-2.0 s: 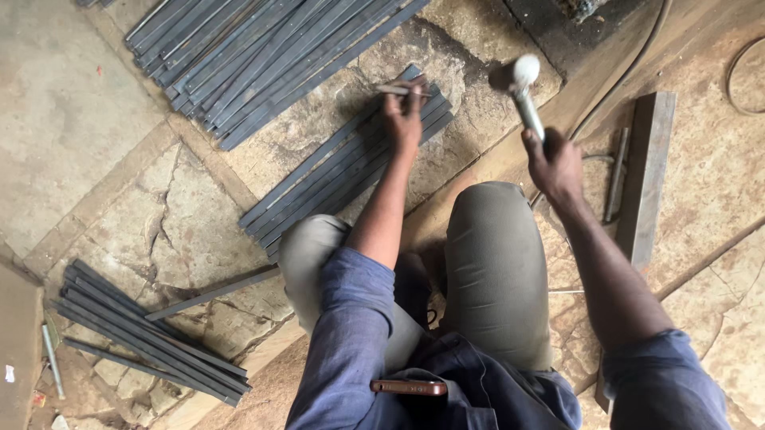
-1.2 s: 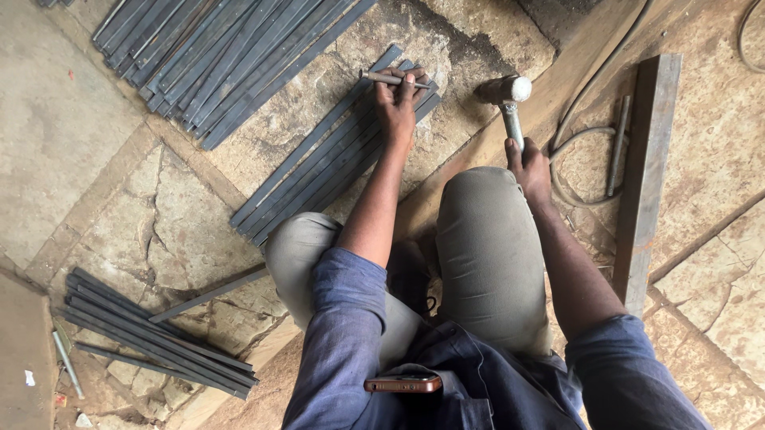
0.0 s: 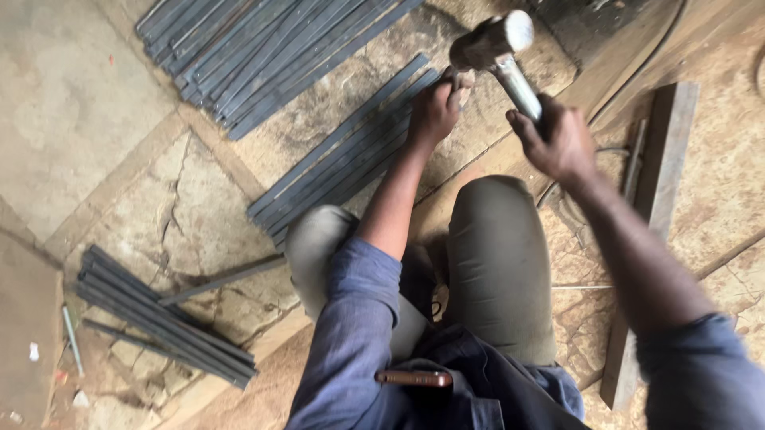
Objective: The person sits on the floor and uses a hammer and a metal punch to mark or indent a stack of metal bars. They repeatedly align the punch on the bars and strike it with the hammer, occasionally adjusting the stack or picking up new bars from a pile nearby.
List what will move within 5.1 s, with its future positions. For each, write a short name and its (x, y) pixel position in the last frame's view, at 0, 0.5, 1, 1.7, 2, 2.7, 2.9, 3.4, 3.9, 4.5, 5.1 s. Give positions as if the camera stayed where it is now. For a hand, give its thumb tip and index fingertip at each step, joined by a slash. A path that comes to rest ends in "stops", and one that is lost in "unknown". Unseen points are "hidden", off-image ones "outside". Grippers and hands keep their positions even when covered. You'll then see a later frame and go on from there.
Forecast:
steel-handled sledge hammer: (516, 86) (528, 135) (532, 138) (539, 129) (744, 117) (522, 134) (524, 140) (515, 149) (515, 145) stops
pointed metal punch: (455, 81) (409, 91) (414, 96) (427, 89) (452, 95) (360, 95) (248, 104) hidden hidden hidden hidden
left hand: (455, 89)/(463, 86) (423, 87)/(418, 85) (427, 93)/(423, 89) (439, 91)/(438, 89) (459, 92)/(463, 90) (375, 87)/(369, 84) (285, 110)/(277, 102) (330, 242)/(318, 215) (336, 225)/(323, 211) (338, 223)/(324, 209) (338, 214)/(330, 204)
right hand: (515, 119)/(532, 121) (523, 155)/(529, 169) (523, 155)/(523, 172) (535, 150)/(526, 168) outside/(680, 107) (522, 149)/(533, 161) (521, 149)/(532, 160) (513, 150)/(526, 159) (516, 148)/(530, 158) (520, 146)/(531, 152) (523, 147)/(532, 153)

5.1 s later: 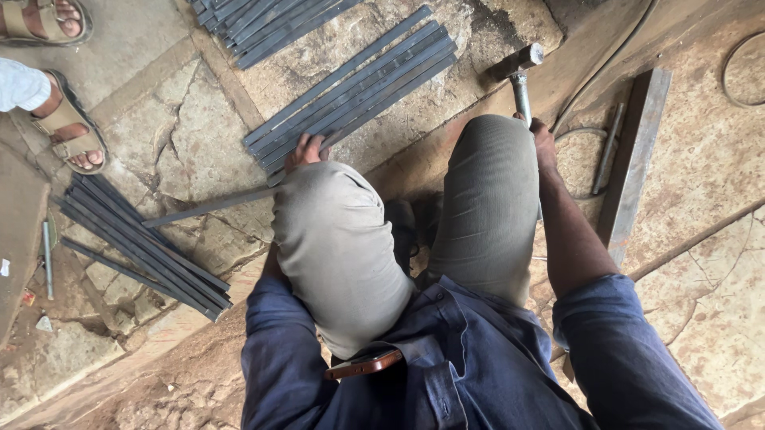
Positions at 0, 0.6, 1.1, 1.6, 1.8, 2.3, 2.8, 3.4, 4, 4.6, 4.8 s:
steel-handled sledge hammer: (521, 94) (511, 95) (488, 107) (448, 117) (442, 96) (441, 76) stops
pointed metal punch: hidden (296, 149) (279, 153) (259, 159) (337, 170) (320, 174) (318, 110) (326, 108) (275, 162) (252, 157) (244, 162)
set of flat blue-grey metal bars: (351, 96) (347, 104) (347, 104) (347, 104) (347, 104) (347, 104) (350, 88) (350, 95) (296, 145) (281, 145) (281, 145)
left hand: (329, 153)/(323, 143) (295, 155)/(289, 151) unknown
right hand: (517, 116)/(521, 127) (523, 115)/(513, 117) (508, 116)/(520, 119) (491, 98)/(494, 86) (478, 69)/(480, 50) (361, 113)/(343, 66) (362, 75)/(365, 31) (369, 84)/(373, 41) (316, 143)/(320, 100) (360, 56)/(367, 7) outside

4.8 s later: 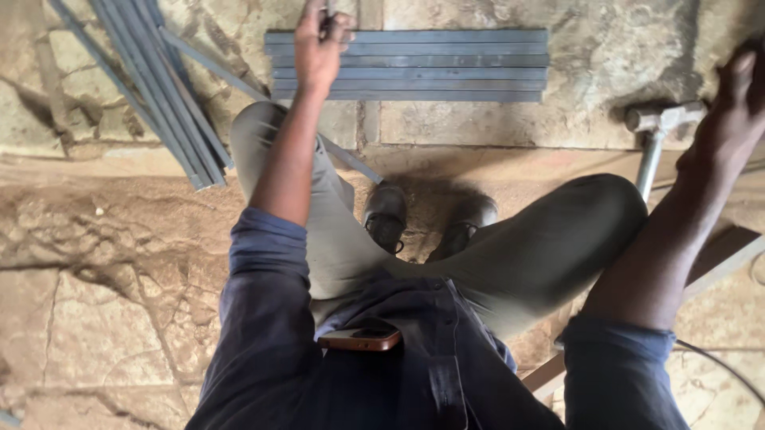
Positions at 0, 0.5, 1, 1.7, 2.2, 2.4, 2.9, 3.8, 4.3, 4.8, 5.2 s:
steel-handled sledge hammer: (650, 158) (666, 149) (718, 128) (538, 118) (536, 131) (517, 139) (573, 107) (469, 158) (464, 161) (463, 164) (483, 140)
pointed metal punch: (331, 24) (352, 23) (372, 11) (376, 13) (380, 9) (386, 6) (415, 6) (375, 18) (379, 27) (381, 29) (393, 28)
left hand: (341, 16)/(339, 5) (356, 13)/outside (383, 9)/(370, 0) (388, 12)/outside (392, 9)/outside (403, 9)/outside (420, 16)/outside (386, 18)/(377, 11) (390, 25)/(382, 18) (395, 29)/(384, 20) (406, 30)/(397, 19)
right hand: (724, 74)/(731, 66) (654, 155)/(652, 156) (691, 110)/(689, 121) (489, 126)/(495, 134) (486, 135)/(493, 141) (470, 142)/(480, 133) (567, 147)/(529, 132) (453, 175)/(460, 187) (442, 176)/(447, 185) (442, 177)/(448, 187) (474, 159)/(468, 174)

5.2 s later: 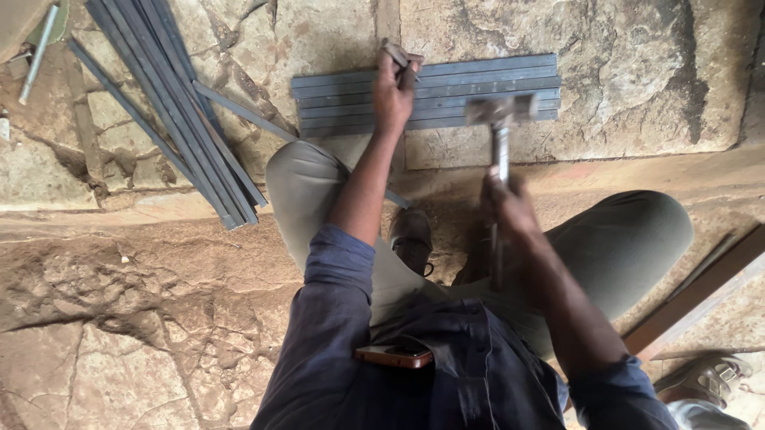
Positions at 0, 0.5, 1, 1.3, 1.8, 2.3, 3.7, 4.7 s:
steel-handled sledge hammer: (500, 153) (519, 52) (490, 178) (481, 174) (483, 176) (487, 187) (485, 176) (573, 141)
pointed metal punch: (400, 60) (426, 64) (380, 62) (388, 73) (380, 75) (393, 78) (402, 75) (411, 75)
left hand: (412, 60)/(404, 52) (430, 62)/(431, 51) (392, 55)/(383, 54) (400, 71)/(391, 68) (391, 72)/(383, 71) (403, 76)/(397, 75) (415, 76)/(409, 71) (423, 77)/(414, 80)
right hand: (490, 173)/(485, 187) (506, 63)/(512, 59) (493, 178)/(481, 201) (483, 179)/(468, 199) (484, 180)/(466, 203) (487, 189)/(470, 211) (485, 179)/(466, 203) (569, 168)/(531, 175)

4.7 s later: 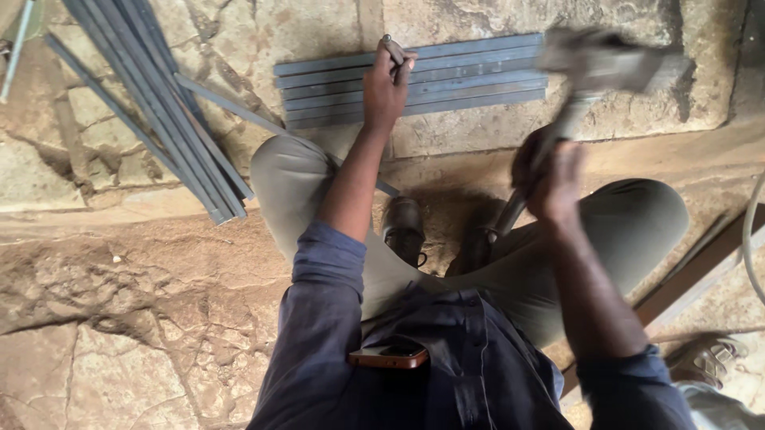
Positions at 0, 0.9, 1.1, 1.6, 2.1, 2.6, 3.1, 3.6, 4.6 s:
steel-handled sledge hammer: (571, 116) (481, 149) (476, 164) (470, 154) (471, 155) (567, 125) (481, 102) (470, 159) (468, 160)
pointed metal punch: (396, 56) (360, 68) (358, 70) (370, 72) (373, 71) (404, 76) (409, 80) (368, 79) (370, 80)
left hand: (408, 57)/(400, 61) (374, 63)/(369, 60) (369, 64)/(362, 64) (383, 68)/(376, 67) (386, 71)/(379, 69) (412, 71)/(412, 75) (410, 78)/(419, 65) (381, 75)/(372, 74) (383, 78)/(374, 76)
right hand: (569, 146)/(529, 155) (481, 157)/(474, 181) (479, 163)/(466, 189) (473, 159)/(458, 184) (473, 158)/(456, 185) (569, 154)/(531, 155) (462, 130)/(470, 141) (452, 183)/(448, 180) (445, 178)/(449, 186)

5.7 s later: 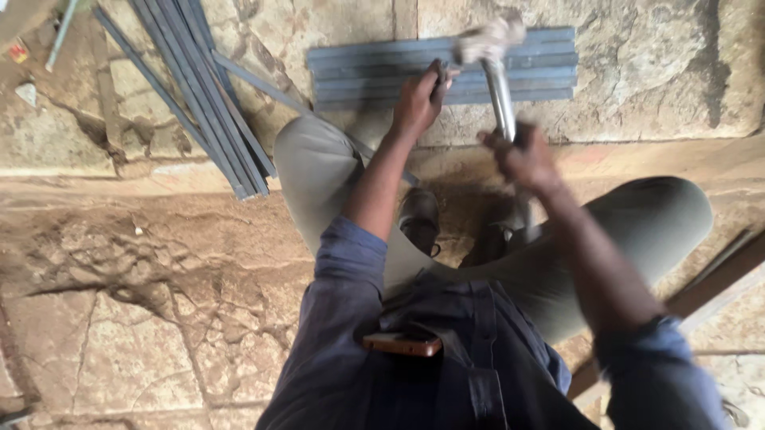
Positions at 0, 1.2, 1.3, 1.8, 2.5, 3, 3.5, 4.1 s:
steel-handled sledge hammer: (501, 98) (493, 141) (493, 142) (496, 143) (638, 88) (498, 157) (491, 166) (490, 159)
pointed metal punch: (440, 79) (402, 79) (401, 78) (406, 77) (441, 85) (383, 81) (428, 89) (436, 105)
left hand: (447, 80)/(452, 70) (413, 77)/(406, 76) (413, 77)/(406, 76) (419, 76)/(414, 72) (445, 82)/(444, 65) (397, 73)/(388, 71) (429, 96)/(426, 83) (443, 117)/(441, 96)
right hand: (486, 134)/(495, 143) (489, 154)/(474, 169) (490, 154)/(474, 169) (505, 156)/(479, 171) (555, 114)/(546, 119) (493, 175)/(489, 187) (480, 188)/(505, 153) (476, 179)/(499, 141)

